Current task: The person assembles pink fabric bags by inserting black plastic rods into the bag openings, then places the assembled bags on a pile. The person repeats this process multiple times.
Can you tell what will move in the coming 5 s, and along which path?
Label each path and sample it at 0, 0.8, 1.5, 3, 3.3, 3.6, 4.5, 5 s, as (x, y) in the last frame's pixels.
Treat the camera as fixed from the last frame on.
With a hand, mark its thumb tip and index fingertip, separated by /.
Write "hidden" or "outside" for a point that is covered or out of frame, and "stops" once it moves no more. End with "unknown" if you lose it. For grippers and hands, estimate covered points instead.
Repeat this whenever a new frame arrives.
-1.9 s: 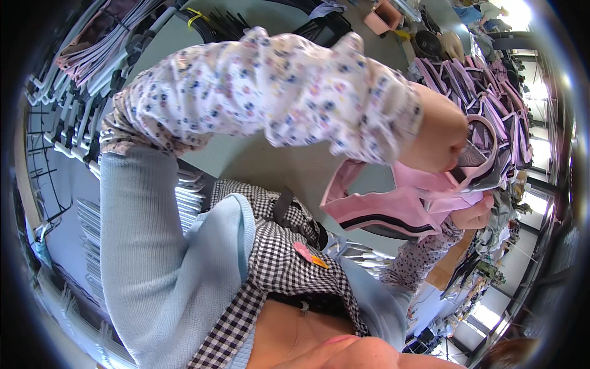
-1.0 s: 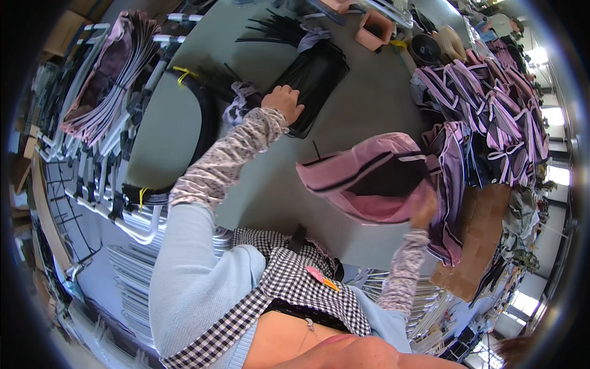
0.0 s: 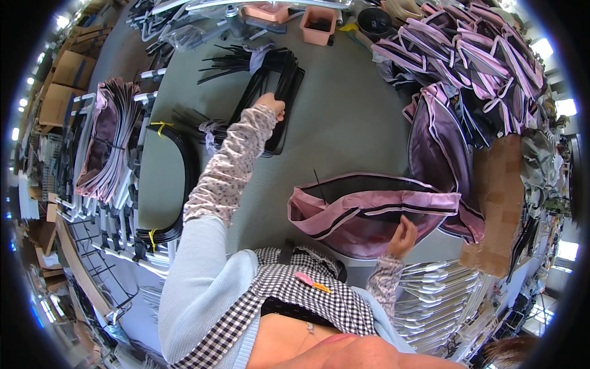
pink fabric bag with black trim: (371, 213) (379, 211) (379, 211) (379, 211) (379, 211) (379, 211) (383, 220) (354, 186)
bunch of black U-shaped rods: (281, 88) (329, 123) (354, 69) (317, 218) (324, 220) (343, 213) (517, 268) (517, 268)
small bunch of black U-shaped rods: hidden hidden hidden hidden hidden (219, 238) (475, 322) (537, 277)
left hand: (282, 105)/(276, 103) (302, 146)/(296, 142) (270, 165)/(268, 163) (294, 282)/(304, 267) (287, 274)/(298, 262) (236, 251)/(252, 253) (401, 296)/(408, 296) (533, 257)/(535, 249)
right hand: (402, 223)/(402, 217) (279, 154)/(311, 144) (262, 108)/(276, 108) (279, 294)/(275, 272) (285, 284)/(279, 265) (309, 265)/(295, 259) (400, 259)/(387, 268) (365, 228)/(358, 225)

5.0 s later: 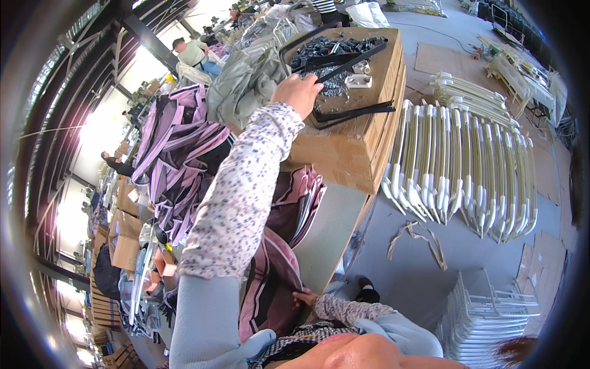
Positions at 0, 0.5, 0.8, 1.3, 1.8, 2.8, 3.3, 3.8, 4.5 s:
pink fabric bag with black trim: (272, 281) (271, 291) (271, 288) (247, 308) stops
small bunch of black U-shaped rods: (332, 66) (330, 97) (331, 95) hidden hidden hidden hidden hidden hidden
loose bunch of black U-shaped rods: hidden hidden hidden (236, 345) (207, 329) (224, 344) stops
single black U-shaped rod: hidden hidden hidden hidden hidden (232, 352) outside outside outside
left hand: (314, 88)/(306, 86) (316, 108)/(313, 101) (269, 241)/(265, 232) (263, 347)/(259, 342) (210, 342)/(207, 343) (225, 363)/(222, 360) outside/(235, 367) outside outside
right hand: (292, 294)/(292, 295) (290, 296)/(289, 298) (298, 289)/(299, 297) (208, 307)/(220, 326) (206, 307)/(208, 309) (226, 318)/(225, 314) (211, 343)/(214, 348) (161, 328)/(159, 334) (191, 309)/(195, 294)

